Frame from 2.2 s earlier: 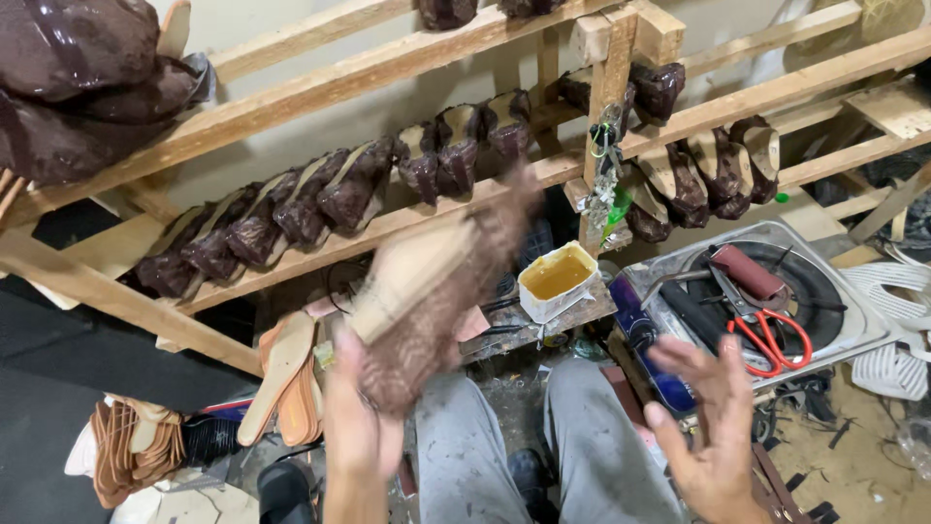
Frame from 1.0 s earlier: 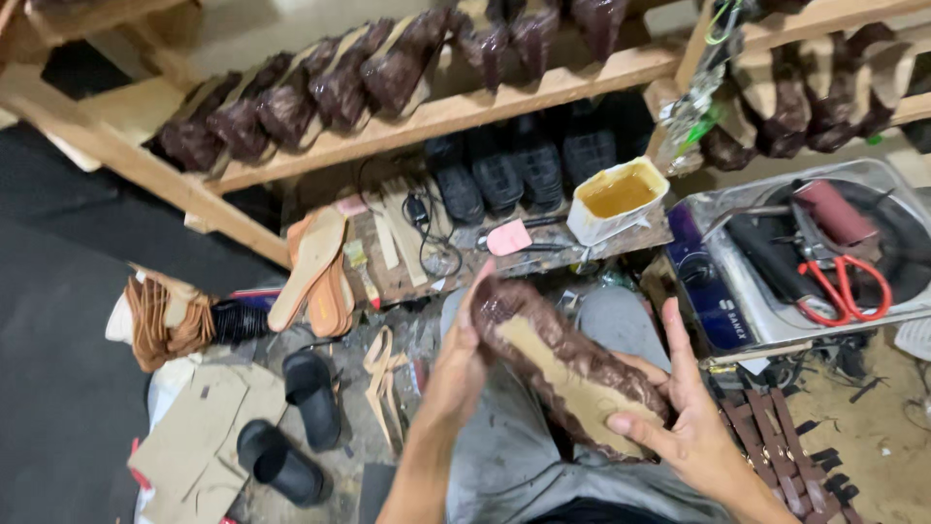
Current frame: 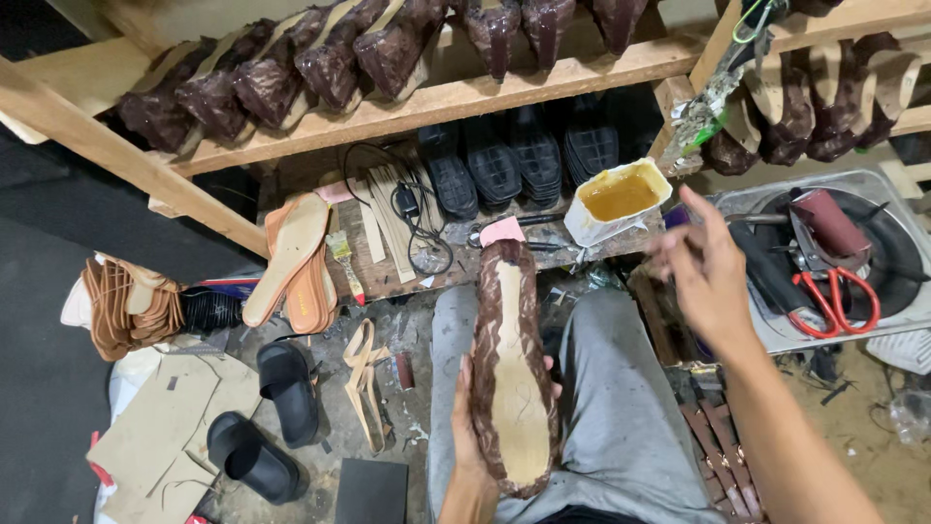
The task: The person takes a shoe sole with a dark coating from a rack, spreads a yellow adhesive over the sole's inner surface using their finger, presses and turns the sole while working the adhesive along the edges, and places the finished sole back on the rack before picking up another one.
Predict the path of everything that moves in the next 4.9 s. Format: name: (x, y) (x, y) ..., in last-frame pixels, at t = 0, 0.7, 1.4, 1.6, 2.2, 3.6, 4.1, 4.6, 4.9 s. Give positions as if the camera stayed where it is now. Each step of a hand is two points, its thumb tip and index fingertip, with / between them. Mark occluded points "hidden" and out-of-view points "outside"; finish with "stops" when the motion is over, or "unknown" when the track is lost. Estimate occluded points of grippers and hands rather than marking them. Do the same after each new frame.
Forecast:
brown lasted shoe with tan sole: (514, 371) (495, 379) (560, 379) (571, 390) (572, 389) (575, 393) (583, 401) (581, 403) (575, 398)
left hand: (462, 359)/(522, 336) (444, 379)/(459, 325) (504, 386)/(513, 303) (519, 400)/(525, 311) (524, 397)/(525, 305) (533, 380)/(538, 305) (543, 378)/(556, 300) (541, 380)/(553, 300) (538, 380)/(542, 307)
right hand: (669, 239)/(684, 192) (660, 213)/(638, 199) (656, 402)/(600, 303) (679, 417)/(599, 304) (678, 482)/(581, 365) (629, 500)/(577, 408) (629, 510)/(578, 421) (617, 496)/(575, 437) (622, 502)/(576, 451)

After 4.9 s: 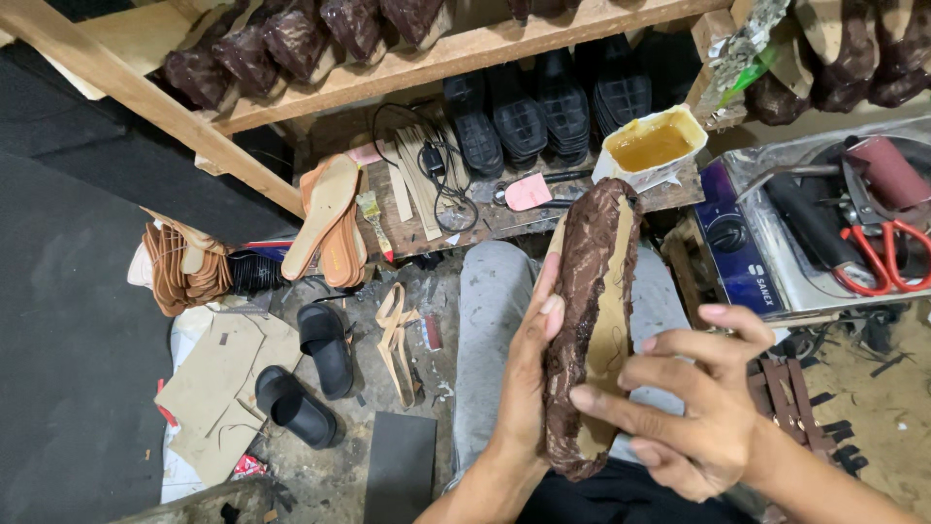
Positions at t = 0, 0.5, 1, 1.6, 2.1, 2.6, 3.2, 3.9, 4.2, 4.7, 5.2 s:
brown lasted shoe with tan sole: (591, 329) (586, 328) (587, 331) (592, 337) (583, 333) (548, 332) (569, 308) (591, 326) stops
left hand: (553, 307)/(562, 245) (547, 310)/(553, 252) (554, 316)/(554, 255) (546, 329)/(558, 261) (537, 320)/(555, 261) (495, 321)/(518, 272) (520, 314)/(536, 248) (547, 340)/(553, 248) (547, 336)/(552, 247) (540, 321)/(552, 248) (545, 319)/(558, 249)
right hand: (631, 420)/(588, 374) (626, 410)/(590, 368) (639, 378)/(603, 335) (641, 362)/(607, 320) (621, 375)/(591, 332) (688, 166)/(662, 140) (647, 311)/(625, 250) (640, 360)/(610, 297) (641, 381)/(609, 312) (636, 398)/(587, 345) (621, 426)/(581, 373)

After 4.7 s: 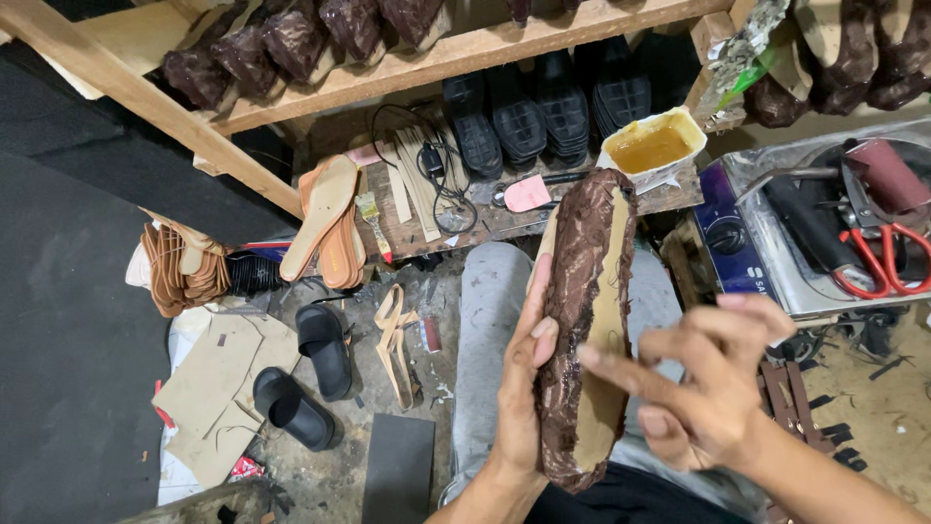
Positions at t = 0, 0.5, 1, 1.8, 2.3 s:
brown lasted shoe with tan sole: (586, 329) (584, 332) (583, 331) (633, 335) (572, 292)
left hand: (539, 324)/(552, 251) (544, 321)/(557, 251) (543, 319)/(557, 251) (516, 317)/(593, 258) (594, 349)/(505, 261)
right hand: (636, 402)/(586, 348) (620, 430)/(580, 376) (619, 447)/(579, 402) (789, 208)/(729, 177) (735, 197)/(684, 177)

